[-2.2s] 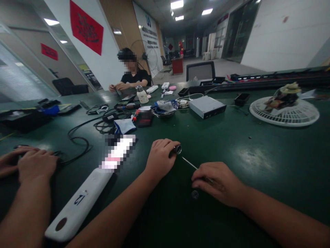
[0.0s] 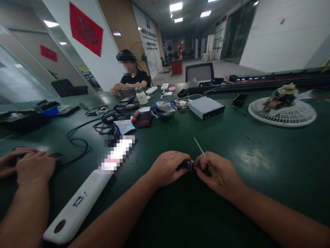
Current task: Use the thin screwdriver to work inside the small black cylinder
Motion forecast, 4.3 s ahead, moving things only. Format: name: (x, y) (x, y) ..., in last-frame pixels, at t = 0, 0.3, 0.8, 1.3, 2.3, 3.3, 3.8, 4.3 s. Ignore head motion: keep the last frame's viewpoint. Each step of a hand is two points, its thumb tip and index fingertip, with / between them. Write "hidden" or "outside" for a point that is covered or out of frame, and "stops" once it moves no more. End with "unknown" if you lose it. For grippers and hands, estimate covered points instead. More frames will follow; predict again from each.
small black cylinder: (188, 165) (190, 166) (180, 158) (184, 165) (185, 165) (177, 162) stops
thin screwdriver with amber handle: (209, 163) (209, 158) (208, 157) (206, 160) (204, 160) (200, 175) (201, 177) (200, 180)
left hand: (187, 169)/(189, 162) (188, 170)/(191, 164) (179, 161)/(182, 156) (184, 166)/(187, 162) (187, 168)/(188, 163) (177, 159)/(177, 158) (178, 160)/(177, 160) (182, 160)/(179, 159)
right hand: (199, 169)/(203, 171) (199, 166)/(203, 166) (197, 163)/(200, 163) (196, 167)/(202, 166) (195, 168)/(198, 168) (196, 175)/(186, 176) (195, 180)/(187, 180) (195, 183)/(187, 182)

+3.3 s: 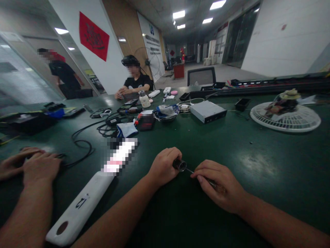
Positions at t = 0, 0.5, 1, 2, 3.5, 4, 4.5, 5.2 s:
small black cylinder: (180, 165) (180, 166) (180, 166) (187, 164) (188, 163) (195, 172) (180, 160) (183, 161)
thin screwdriver with amber handle: (203, 179) (204, 181) (204, 185) (210, 182) (211, 163) (211, 159) (210, 174) (212, 174)
small round metal disc: hidden hidden hidden hidden (198, 168) hidden hidden (193, 178)
left hand: (180, 163)/(180, 162) (181, 164)/(180, 164) (184, 164)/(182, 163) (185, 163)/(192, 161) (185, 164)/(193, 158) (192, 172)/(200, 168) (178, 160)/(182, 156) (180, 159)/(187, 157)
right hand: (199, 179)/(189, 180) (198, 184)/(190, 184) (198, 188)/(190, 186) (200, 182)/(198, 186) (203, 171)/(204, 172) (202, 171)/(204, 166) (207, 176)/(196, 172) (205, 172)/(202, 178)

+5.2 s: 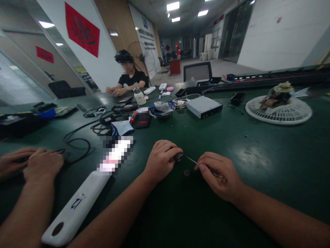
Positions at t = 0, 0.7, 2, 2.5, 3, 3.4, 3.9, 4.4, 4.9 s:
small black cylinder: (178, 157) (171, 150) (187, 165) (176, 156) (179, 159) (177, 154) stops
thin screwdriver with amber handle: (205, 168) (191, 170) (204, 156) (204, 168) (201, 172) (209, 156) (204, 153) (202, 155) (200, 157)
small round metal disc: (187, 173) hidden hidden hidden hidden hidden hidden (193, 158) (193, 160)
left hand: (174, 155)/(182, 153) (168, 152)/(174, 146) (184, 167)/(191, 162) (175, 157)/(175, 152) (176, 158)/(180, 157) (172, 154)/(179, 152) stops
right hand: (198, 167)/(196, 172) (192, 177)/(188, 180) (193, 165)/(196, 162) (200, 168)/(190, 166) (194, 171)/(188, 174) (201, 157)/(196, 154) (200, 160)/(196, 160) (199, 164)/(196, 163) (197, 166)/(196, 167)

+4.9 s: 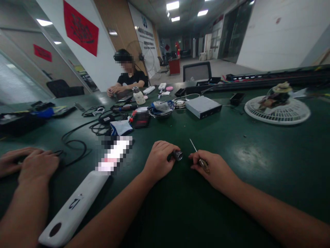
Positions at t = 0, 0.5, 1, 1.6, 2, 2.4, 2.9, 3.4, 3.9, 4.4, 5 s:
small black cylinder: (176, 156) (177, 155) (186, 162) (188, 165) (185, 162) (186, 162) (184, 162) (183, 160) (176, 153) (177, 155) (179, 157)
thin screwdriver with amber handle: (200, 157) (201, 155) (206, 152) (207, 156) (202, 157) (201, 162) (202, 161) (203, 163) (204, 166) (201, 169) (202, 168)
left hand: (173, 156)/(180, 152) (174, 155)/(180, 152) (185, 167)/(189, 160) (186, 167)/(191, 162) (184, 165)/(188, 160) (185, 166)/(189, 161) (185, 166)/(189, 159) (185, 165)/(188, 157) (176, 156)/(176, 148) (176, 156)/(179, 152) (177, 157)/(182, 155)
right hand: (197, 166)/(196, 166) (198, 162)/(196, 163) (197, 162)/(200, 162) (197, 163)/(202, 166) (195, 166)/(199, 168) (196, 168)/(197, 172) (196, 169)/(199, 174) (199, 168)/(200, 174) (201, 170)/(189, 160) (196, 168)/(188, 168) (197, 167)/(192, 172)

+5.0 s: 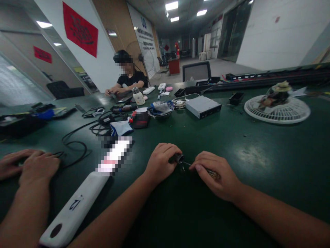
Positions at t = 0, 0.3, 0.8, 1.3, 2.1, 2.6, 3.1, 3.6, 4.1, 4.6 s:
small black cylinder: (178, 158) (175, 153) (167, 148) (169, 149) (185, 165) (180, 159) (178, 157) stops
thin screwdriver with amber handle: (200, 169) (201, 165) (179, 181) (192, 168) (205, 154) (203, 157) (201, 166) (200, 170) stops
left hand: (175, 158)/(181, 155) (171, 154)/(178, 151) (165, 151)/(168, 146) (167, 153)/(170, 146) (187, 168)/(189, 162) (180, 162)/(183, 156) (177, 160)/(180, 154) stops
right hand: (196, 168)/(190, 173) (196, 167)/(194, 168) (187, 194)/(179, 195) (194, 179)/(192, 182) (193, 164)/(201, 161) (196, 161)/(190, 156) (195, 168)/(187, 166) (194, 172)/(187, 171) (194, 170)/(187, 169) (195, 168)/(190, 170)

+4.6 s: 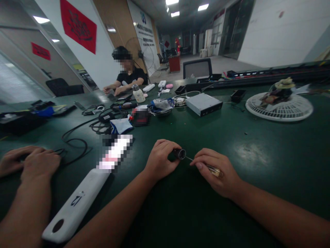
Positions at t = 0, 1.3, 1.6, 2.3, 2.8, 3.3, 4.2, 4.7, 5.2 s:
small black cylinder: (179, 154) (179, 154) (178, 153) (181, 156) (176, 150) (178, 152) (184, 161) (178, 154) (180, 156)
thin screwdriver with amber handle: (203, 165) (202, 165) (201, 162) (203, 161) (204, 157) (199, 158) (202, 151) (203, 166) (203, 169)
left hand: (178, 156)/(181, 151) (178, 156)/(182, 152) (178, 155)/(181, 151) (178, 155)/(183, 153) (173, 152)/(179, 147) (175, 154)/(181, 150) (185, 163)/(189, 158) (178, 156)/(180, 152) (178, 156)/(182, 153)
right hand: (196, 165)/(191, 167) (195, 163)/(192, 168) (194, 161)/(191, 165) (195, 159)/(191, 165) (196, 158)/(195, 163) (196, 166)/(195, 167) (193, 160)/(195, 157) (200, 166)/(189, 167) (199, 166)/(193, 173)

